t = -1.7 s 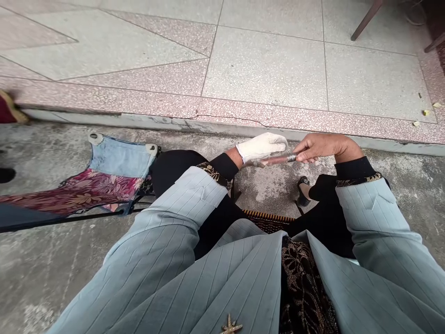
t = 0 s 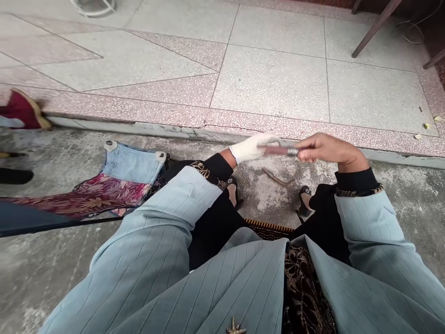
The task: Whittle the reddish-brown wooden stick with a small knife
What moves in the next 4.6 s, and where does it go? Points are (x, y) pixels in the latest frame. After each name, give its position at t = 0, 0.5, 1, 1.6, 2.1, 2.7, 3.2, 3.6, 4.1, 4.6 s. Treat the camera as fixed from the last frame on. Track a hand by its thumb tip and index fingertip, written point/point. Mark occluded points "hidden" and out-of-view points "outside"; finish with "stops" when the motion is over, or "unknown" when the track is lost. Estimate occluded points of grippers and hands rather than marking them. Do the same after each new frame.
reddish-brown stick with wire coil: (299, 152) (302, 174) (300, 145) (297, 175) (304, 143) (306, 166) (308, 144) (307, 164) (314, 132) (308, 171)
small curved twig: (277, 179) (280, 182) (282, 181) (279, 182) (277, 184) (278, 181) (279, 178) (279, 176) (277, 180) (257, 187)
left hand: (281, 150)/(279, 154) (284, 169)/(279, 172) (288, 166)/(285, 172) (287, 166)/(285, 169) (291, 159)/(287, 165) (285, 158)/(283, 161) (294, 159)/(291, 166) (289, 161)/(286, 165) (297, 161)/(294, 169) (288, 156)/(286, 160)
right hand: (296, 159)/(291, 162) (297, 175)/(301, 178) (295, 148)/(300, 156) (295, 181)/(301, 183) (302, 146)/(305, 154) (301, 171)/(304, 174) (306, 149)/(307, 155) (303, 169)/(305, 172) (311, 137)/(306, 141) (304, 177)/(306, 180)

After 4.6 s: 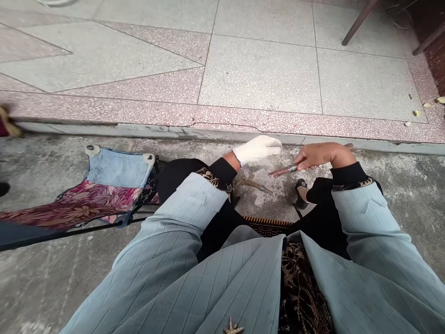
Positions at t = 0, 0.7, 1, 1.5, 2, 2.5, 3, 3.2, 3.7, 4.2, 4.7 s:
reddish-brown stick with wire coil: (302, 165) (304, 154) (297, 157) (300, 145) (297, 139) (304, 156) (300, 142) (302, 137) (297, 149) (293, 171) (300, 142)
small curved twig: (251, 184) (252, 181) (252, 179) (251, 182) (253, 178) (261, 175) (267, 172) (267, 175) (268, 170) (268, 169) (262, 177)
left hand: (281, 151)/(280, 154) (286, 166)/(281, 171) (286, 155)/(284, 159) (286, 163)/(281, 169) (286, 153)/(282, 160) (283, 158)/(280, 161) (284, 152)/(283, 158) (286, 161)/(283, 167) (283, 153)/(281, 159) (278, 153)/(277, 156) (280, 161)/(275, 165)
right hand: (298, 171)/(301, 174) (293, 158)/(297, 161) (293, 163)/(289, 164) (295, 148)/(297, 150) (293, 143)/(296, 149) (294, 161)/(297, 163) (296, 147)/(299, 153) (299, 140)/(302, 145) (292, 156)/(290, 159) (290, 171)/(289, 167) (294, 145)/(295, 147)

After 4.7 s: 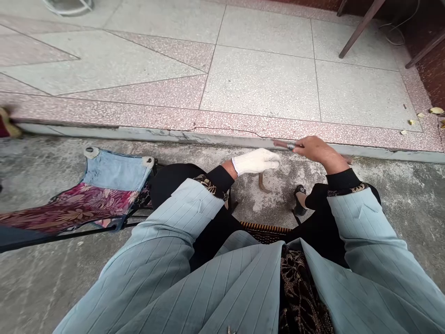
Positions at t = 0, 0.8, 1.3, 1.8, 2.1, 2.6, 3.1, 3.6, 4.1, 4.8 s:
reddish-brown stick with wire coil: (299, 148) (298, 147) (294, 160) (298, 171) (297, 174) (294, 177) (292, 173) (297, 157) (295, 137) (289, 145)
small curved twig: (261, 182) (260, 185) (267, 178) (262, 181) (259, 183) (258, 189) (258, 195) (267, 183) (267, 179) (263, 180)
left hand: (279, 166)/(275, 170) (282, 168)/(274, 172) (280, 161)/(278, 163) (280, 179)/(274, 184) (285, 180)/(279, 184) (273, 143)/(278, 149) (270, 140)/(278, 145) (278, 165)/(281, 160) (273, 147)/(280, 150) (279, 156)/(277, 152)
right hand: (294, 151)/(295, 153) (293, 151)/(295, 154) (292, 165)/(288, 165) (289, 179)/(295, 179) (290, 186)/(298, 183) (292, 184)/(301, 184) (288, 181)/(295, 183) (293, 158)/(291, 163) (288, 139)/(287, 140) (278, 149)/(282, 148)

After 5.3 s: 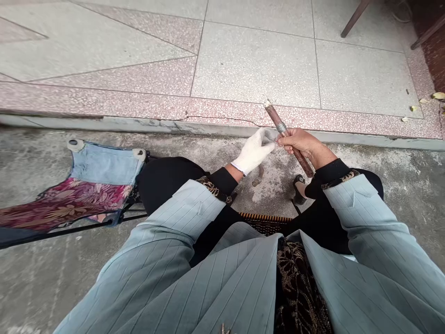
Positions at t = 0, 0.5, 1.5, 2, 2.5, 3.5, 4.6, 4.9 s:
left hand: (273, 145)/(271, 138) (269, 144)/(271, 140) (272, 146)/(274, 139) (279, 156)/(278, 150) (275, 149)/(274, 142) (272, 151)/(272, 145) stops
right hand: (276, 144)/(279, 140) (282, 139)/(285, 135) (279, 136)/(281, 136) (276, 138)/(280, 138) (278, 137)/(282, 135) (274, 148)/(277, 141) (287, 148)/(278, 138) (281, 142)/(277, 138)

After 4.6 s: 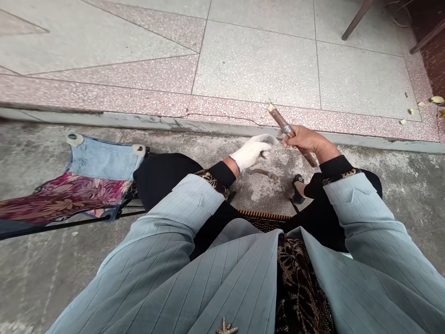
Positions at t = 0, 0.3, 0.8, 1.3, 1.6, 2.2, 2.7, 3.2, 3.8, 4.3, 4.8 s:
small curved twig: (261, 172) (263, 173) (265, 171) (265, 166) (268, 165) stops
left hand: (273, 148)/(276, 142) (273, 150)/(275, 144) (274, 141)/(272, 143) (268, 131)/(266, 132) (268, 132)/(267, 132) (265, 132)/(269, 133) (267, 139)/(270, 138) (276, 145)/(274, 145) (263, 136)/(266, 137) (267, 137)/(270, 133) (270, 133)/(273, 138)
right hand: (287, 146)/(279, 136) (282, 140)/(278, 136) (283, 133)/(283, 132) (274, 134)/(281, 129) (274, 140)/(278, 137) (275, 134)/(282, 137) (273, 136)/(278, 136) (272, 139)/(276, 139) (278, 130)/(283, 131) (280, 127)/(284, 128) (281, 127)/(282, 129)

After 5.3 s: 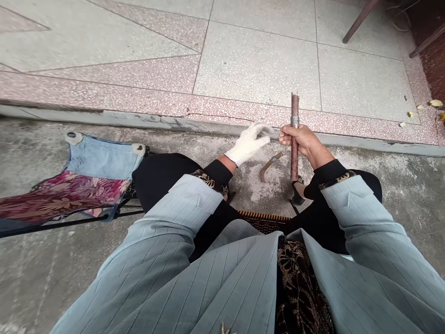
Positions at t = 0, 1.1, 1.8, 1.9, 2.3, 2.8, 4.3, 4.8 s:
reddish-brown stick with wire coil: (295, 135) (290, 127) (299, 114) (304, 111) (312, 113) (317, 109) (311, 110) (291, 140)
small curved twig: (269, 163) (268, 164) (268, 163) (268, 162) (267, 162) (265, 162) (260, 161) (258, 158)
left hand: (269, 139)/(273, 134) (268, 134)/(271, 134) (271, 147)/(276, 146) (272, 146)/(276, 146) (267, 132)/(271, 135) (266, 128)/(265, 137) (263, 118)/(267, 128) (256, 117)/(261, 119)
right hand: (281, 129)/(282, 130) (276, 129)/(279, 127) (279, 118)/(286, 119) (283, 113)/(290, 116) (293, 110)/(301, 114) (298, 104)/(305, 109) (291, 110)/(294, 113) (282, 154)/(278, 150)

